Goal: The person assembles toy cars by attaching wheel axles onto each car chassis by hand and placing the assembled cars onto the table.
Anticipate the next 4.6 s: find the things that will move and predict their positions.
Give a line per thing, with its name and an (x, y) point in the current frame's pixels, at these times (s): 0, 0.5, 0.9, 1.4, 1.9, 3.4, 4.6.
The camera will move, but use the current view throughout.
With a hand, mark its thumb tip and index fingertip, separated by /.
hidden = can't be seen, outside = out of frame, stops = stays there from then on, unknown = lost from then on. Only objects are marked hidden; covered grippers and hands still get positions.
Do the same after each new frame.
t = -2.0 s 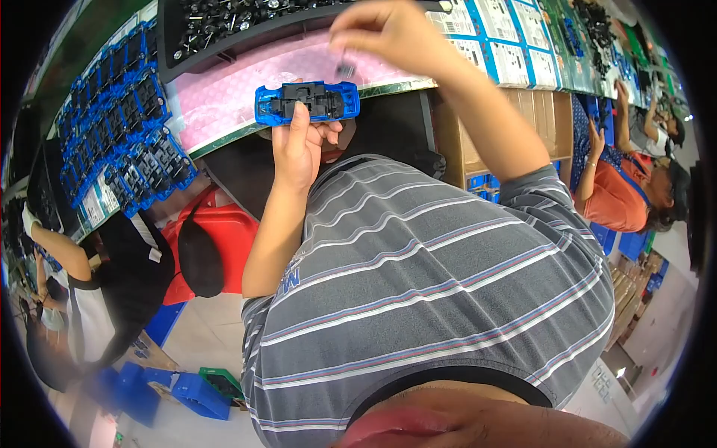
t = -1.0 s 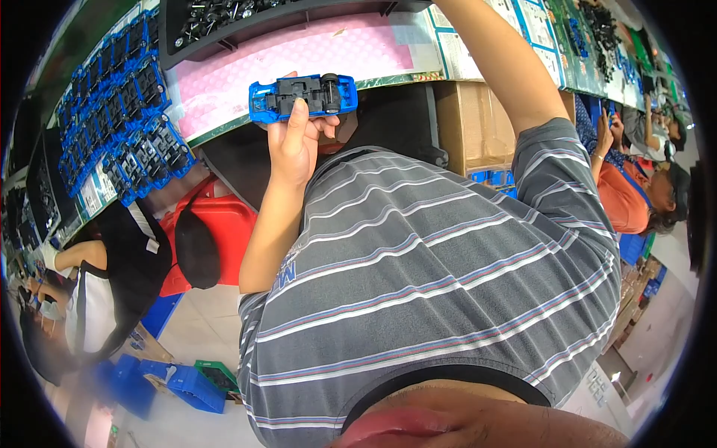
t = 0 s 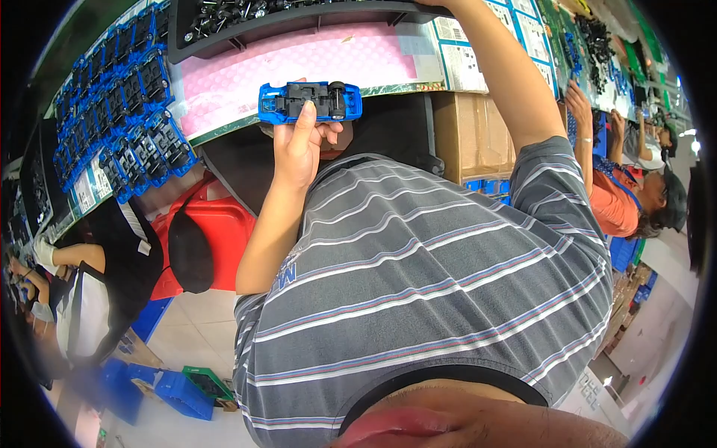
blue toy car chassis: (310, 102) (309, 103) (318, 101) (277, 136) (98, 218) hidden hidden
blue toy car chassis: hidden hidden hidden hidden hidden (562, 57) (300, 98)
axle with black wheels: (337, 100) (336, 101) (347, 104) (308, 138) (112, 219) hidden hidden
axle with black wheels: hidden hidden (302, 79) (247, 133) (81, 216) hidden hidden
left hand: (304, 103)/(311, 81) (306, 103)/(311, 82) (325, 104)/(325, 91) (265, 145)/(259, 114) (88, 224)/(91, 216) (206, 100)/(206, 90) (310, 106)/(300, 77)
right hand: outside outside (304, 58)/(304, 41) (335, 43)/(337, 33) (379, 42)/(379, 37) (561, 63)/(570, 52) (359, 55)/(352, 5)

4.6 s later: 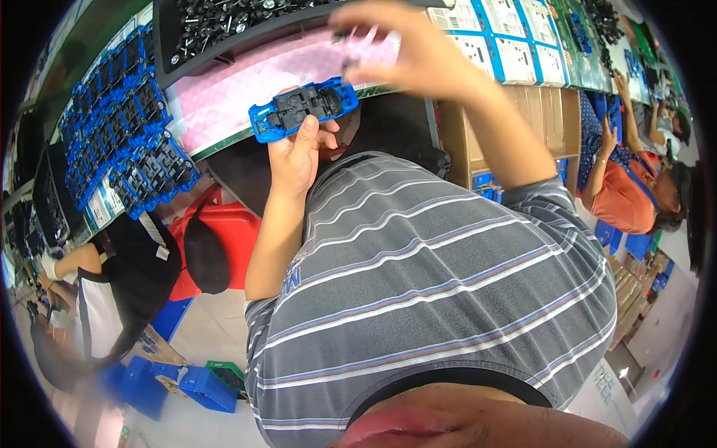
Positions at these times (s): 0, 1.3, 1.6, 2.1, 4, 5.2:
blue toy car chassis: (304, 109) (307, 103) (301, 112) (275, 137) (104, 189) hidden
axle with black wheels: (345, 49) (333, 93) (321, 103) (300, 123) hidden hidden
axle with black wheels: hidden (331, 30) (279, 115) (251, 147) hidden hidden
left hand: (313, 118)/(302, 88) (318, 110)/(310, 88) (318, 115)/(307, 95) (289, 146)/(273, 115) (106, 224)/(111, 219) (286, 85)/(286, 85)
right hand: (354, 66)/(344, 18) (341, 33)/(329, 4) (294, 135)/(270, 96) (287, 144)/(259, 101) (394, 45)/(394, 32) (561, 36)/(572, 36)

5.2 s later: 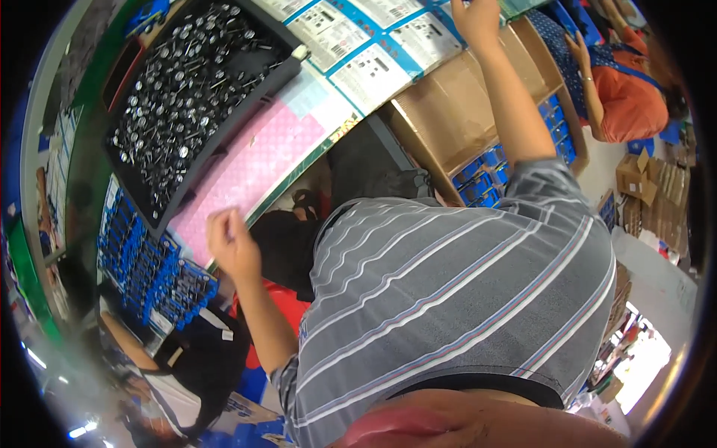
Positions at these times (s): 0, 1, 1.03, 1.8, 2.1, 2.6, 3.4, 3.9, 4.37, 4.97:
blue toy car chassis: hidden (244, 220) (244, 221) (247, 208) (253, 208) (254, 210) (236, 222) (241, 255) (165, 332) (136, 306)
axle with black wheels: hidden hidden hidden (258, 203) (261, 208) (270, 198) (263, 232) (261, 252) (176, 330) hidden
axle with black wheels: hidden hidden hidden hidden hidden hidden (223, 238) (222, 258) (153, 334) hidden
left hand: (237, 209)/(238, 207) (245, 218)/(235, 197) (244, 220)/(235, 199) (246, 204)/(238, 185) (249, 203)/(243, 186) (252, 208)/(244, 190) (255, 215)/(244, 200) (234, 257)/(227, 247) (159, 334)/(161, 330) (148, 309)/(150, 310)
right hand: outside (279, 52)/(276, 44) (279, 53)/(275, 47) (270, 216)/(268, 194) (273, 226)/(244, 198) (255, 64)/(264, 49) (234, 243)/(227, 233) (235, 217)/(228, 202) (268, 125)/(273, 117) (409, 16)/(416, 13)

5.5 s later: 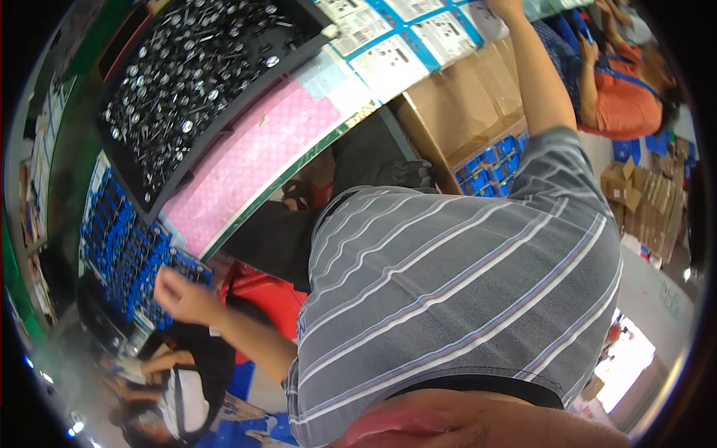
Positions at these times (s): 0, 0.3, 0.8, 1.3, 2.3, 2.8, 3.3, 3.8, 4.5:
blue toy car chassis: hidden (328, 65) (252, 189) (251, 189) (249, 192) (198, 274) (142, 325) (144, 313) hidden
axle with black wheels: hidden hidden hidden (262, 172) (223, 237) (210, 262) hidden hidden hidden
axle with black wheels: hidden hidden hidden hidden (226, 220) (179, 289) hidden hidden hidden
left hand: (168, 272)/(164, 269) (289, 161)/(267, 121) (270, 187)/(246, 172) (269, 186)/(244, 172) (278, 191)/(255, 176) (187, 287)/(177, 273) (135, 314)/(111, 309) (145, 313)/(150, 309) (153, 296)/(147, 297)
right hand: outside (357, 88)/(354, 45) (278, 35)/(274, 30) (282, 186)/(248, 157) (245, 221)/(219, 204) (266, 153)/(262, 138) (409, 36)/(413, 31) (438, 25)/(442, 27) outside

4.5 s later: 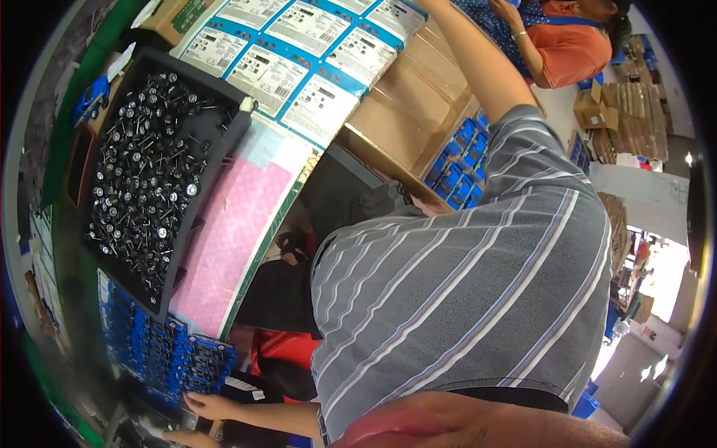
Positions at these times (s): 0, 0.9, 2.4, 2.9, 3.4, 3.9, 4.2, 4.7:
blue toy car chassis: hidden (281, 211) (241, 279) (236, 288) (240, 273) (251, 266) (255, 262) (239, 246)
axle with black wheels: hidden hidden (245, 270) (244, 268) hidden hidden hidden (253, 234)
axle with black wheels: hidden hidden hidden hidden (226, 292) (233, 280) (237, 282) (225, 259)
left hand: (189, 392)/(184, 394) (276, 229)/(264, 190) (239, 280)/(234, 263) (234, 291)/(229, 272) (246, 265)/(239, 253) (257, 263)/(251, 252) (261, 260)/(256, 247) (248, 243)/(238, 240)
right hand: outside (331, 196)/(325, 181) (258, 268)/(234, 259) (199, 120)/(195, 116) (229, 275)/(219, 281) (231, 282)/(214, 283) (236, 269)/(221, 267) (251, 223)/(241, 220)

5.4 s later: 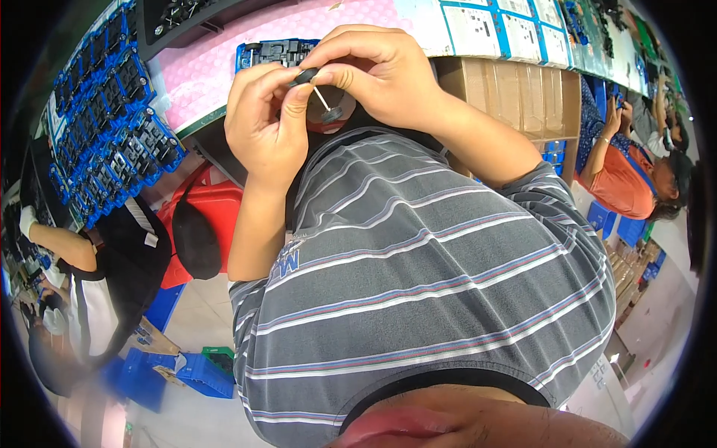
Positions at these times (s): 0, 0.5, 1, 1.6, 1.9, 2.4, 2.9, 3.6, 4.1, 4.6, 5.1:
blue toy car chassis: (282, 56) (282, 56) (283, 55) (236, 78) (83, 132) (48, 130) (48, 128) hidden hidden hidden hidden
blue toy car chassis: hidden hidden hidden hidden hidden hidden hidden hidden (562, 29) (319, 62) (313, 82)
axle with black wheels: (319, 95) (310, 102) (313, 53) (275, 74) (96, 126) hidden hidden hidden hidden hidden hidden
axle with black wheels: (257, 55) (257, 55) (254, 55) (205, 82) (65, 141) hidden hidden hidden hidden hidden hidden
left hand: (310, 82)/(295, 67) (303, 89)/(295, 80) (285, 89)/(281, 84) (239, 87)/(239, 74) (70, 145)/(77, 128) (45, 128)/(51, 131) (44, 134)/(44, 137) (108, 125)/(106, 113) (349, 65)/(345, 49) (324, 61)/(322, 40) (322, 79)/(313, 56)
right hand: (320, 76)/(311, 65) (329, 135)/(309, 84) (310, 71)/(315, 36) (293, 97)/(286, 44) (320, 47)/(324, 19) (327, 49)/(328, 26) (324, 53)/(328, 28) (580, 39)/(593, 32) (548, 25)/(557, 21) outside outside

